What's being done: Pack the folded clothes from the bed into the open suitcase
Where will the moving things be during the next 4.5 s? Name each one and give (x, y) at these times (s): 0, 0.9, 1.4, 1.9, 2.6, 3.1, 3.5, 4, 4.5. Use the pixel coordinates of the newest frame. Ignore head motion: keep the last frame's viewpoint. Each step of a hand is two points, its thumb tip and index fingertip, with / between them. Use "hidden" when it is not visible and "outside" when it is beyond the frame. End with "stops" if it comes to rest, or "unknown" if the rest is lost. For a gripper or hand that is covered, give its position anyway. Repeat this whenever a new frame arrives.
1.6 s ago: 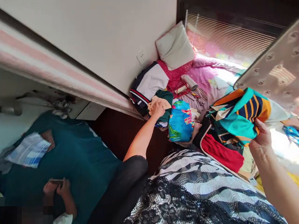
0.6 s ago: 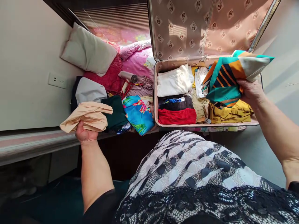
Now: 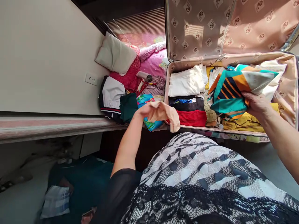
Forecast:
teal and orange patterned garment: (236, 91) (230, 96) (227, 97) (220, 96) (256, 82) (230, 86) (210, 115) (212, 111) (210, 109)
small beige garment: (138, 106) (172, 103) (173, 103) (169, 100) (172, 99) (173, 101) stops
right hand: (237, 94)/(242, 86) (230, 100)/(235, 93) (227, 100)/(229, 95) (222, 99)/(224, 92) (250, 92)/(256, 92) (229, 105)/(229, 100) (219, 121)/(210, 122) (225, 112)/(220, 110) unknown

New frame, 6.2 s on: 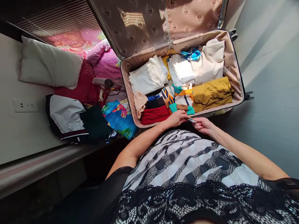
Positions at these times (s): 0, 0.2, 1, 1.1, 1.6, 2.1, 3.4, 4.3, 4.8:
blue floral garment: (120, 118) (120, 118) (120, 118) (120, 118) (120, 118) (120, 118) (124, 117) (103, 130) (118, 124)
suitcase strap with gray buckle: (192, 120) (193, 119) (187, 118) (187, 117) (186, 117) (183, 117) hidden hidden hidden
left hand: (187, 120)/(190, 120) (189, 118)/(190, 120) (180, 120)/(183, 118) (180, 120)/(182, 119) (182, 121)/(183, 122) (181, 121)/(180, 120) (123, 126)/(119, 128) (90, 139)/(96, 127) unknown
right hand: (191, 121)/(194, 120) (191, 120)/(194, 120) (192, 124)/(188, 121) (191, 123)/(188, 119) (192, 120)/(190, 122) (187, 122)/(187, 124) (140, 120)/(137, 121) (128, 123)/(131, 121) (128, 93)/(119, 102)

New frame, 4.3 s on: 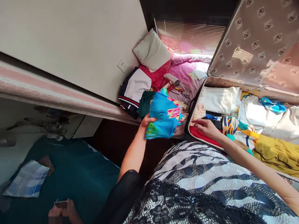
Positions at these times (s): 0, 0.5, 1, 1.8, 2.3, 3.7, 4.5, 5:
blue floral garment: (164, 116) (208, 124) (289, 141) (274, 150) (279, 154) stops
dark green garment: (145, 103) (145, 103) (145, 103) (145, 103) (145, 103) hidden (145, 104) (203, 109)
right hand: (193, 125)/(190, 124) (247, 110)/(215, 108) outside (271, 157)/(272, 146) unknown

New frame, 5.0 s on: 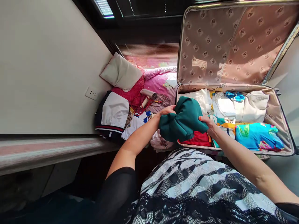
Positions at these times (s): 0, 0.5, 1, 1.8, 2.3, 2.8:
dark green garment: (182, 119) (199, 99) (195, 97) (193, 99) (194, 102) (194, 102)
left hand: (176, 116)/(180, 111) (189, 95)/(189, 88) (193, 108)/(189, 97) (191, 113)/(190, 105) (151, 130)/(147, 125) unknown
right hand: (196, 117)/(189, 111) (202, 102)/(210, 95) (193, 104)/(195, 96) (193, 102)/(196, 95) (195, 98)/(198, 92) (196, 116)/(199, 108)

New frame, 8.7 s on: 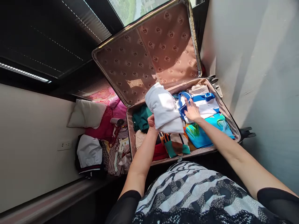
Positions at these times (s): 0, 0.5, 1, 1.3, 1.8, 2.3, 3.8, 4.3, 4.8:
white garment with blue stripes: (199, 105) (199, 106) (206, 105) (201, 104) stops
pale pink leaf-print garment: hidden hidden hidden hidden hidden (124, 166) (123, 169) (97, 175) (97, 172)
right hand: (185, 111)/(184, 102) (192, 110)/(190, 106) (199, 113)/(198, 111) (202, 114)/(200, 111) (181, 113)/(180, 105) (182, 112)/(184, 105) (138, 162)/(129, 154) (114, 158)/(115, 156) unknown

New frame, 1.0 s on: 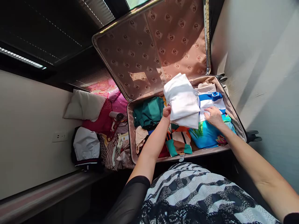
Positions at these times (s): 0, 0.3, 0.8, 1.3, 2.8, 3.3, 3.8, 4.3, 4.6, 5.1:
pale pink leaf-print garment: hidden hidden hidden (122, 162) (121, 165) (94, 171) (94, 169) (128, 144) (139, 145) (142, 146)
right hand: (203, 113)/(202, 111) (206, 115)/(204, 111) (184, 111)/(183, 103) (185, 111)/(187, 103) (137, 159)/(127, 150) (112, 154)/(113, 152) unknown

